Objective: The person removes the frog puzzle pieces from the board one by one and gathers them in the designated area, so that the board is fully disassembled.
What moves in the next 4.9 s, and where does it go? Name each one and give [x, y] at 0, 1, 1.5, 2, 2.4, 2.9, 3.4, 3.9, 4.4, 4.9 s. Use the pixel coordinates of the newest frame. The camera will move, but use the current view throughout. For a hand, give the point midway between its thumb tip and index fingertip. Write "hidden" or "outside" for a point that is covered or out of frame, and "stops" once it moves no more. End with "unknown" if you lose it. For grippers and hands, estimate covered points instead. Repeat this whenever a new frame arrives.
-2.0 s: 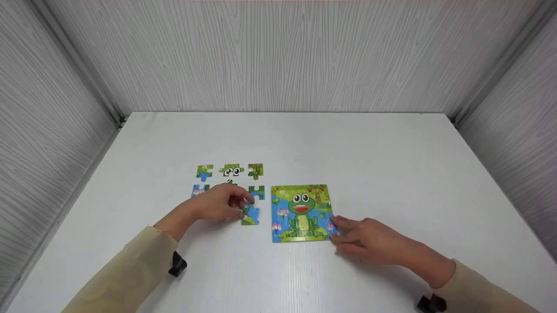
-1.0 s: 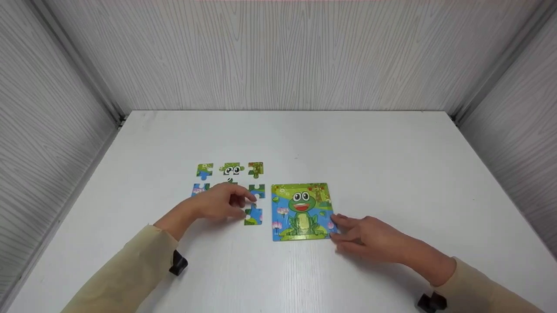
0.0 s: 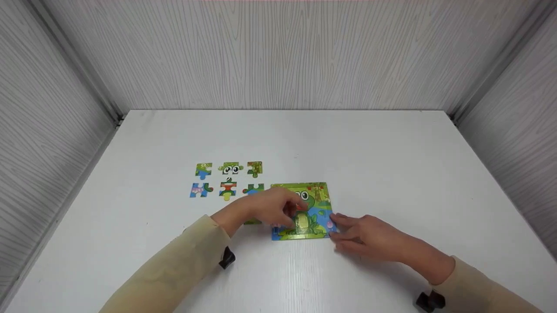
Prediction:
right hand: [329, 236] [318, 238] stops

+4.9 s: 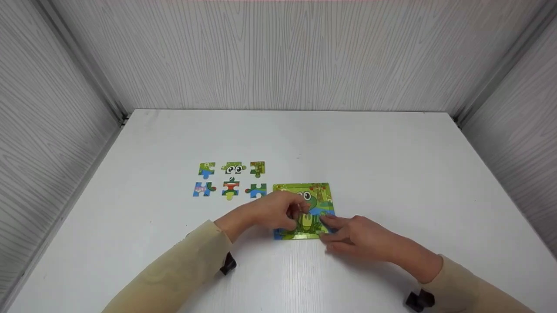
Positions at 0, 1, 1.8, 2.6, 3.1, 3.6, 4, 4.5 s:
green frog belly puzzle piece: [306, 223] [305, 223] [261, 201] [227, 204] [226, 211] [227, 211] [227, 214] [221, 211]
left hand: [297, 215] [299, 214] [259, 189] [221, 197] [220, 206] [222, 207] [222, 207] [235, 201]

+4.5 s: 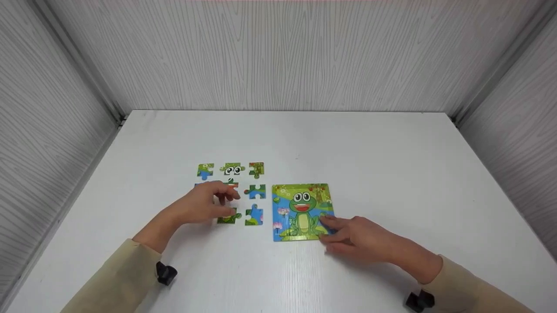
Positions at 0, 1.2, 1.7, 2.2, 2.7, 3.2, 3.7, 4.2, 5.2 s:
blue corner puzzle piece with lotus and frog foot: [285, 226] [285, 226] [286, 225] [286, 225] [286, 223] [286, 223] [258, 211] [223, 207] [196, 214]
left hand: [234, 203] [286, 218] [286, 221] [287, 221] [289, 222] [288, 218] [259, 206] [224, 199] [195, 209]

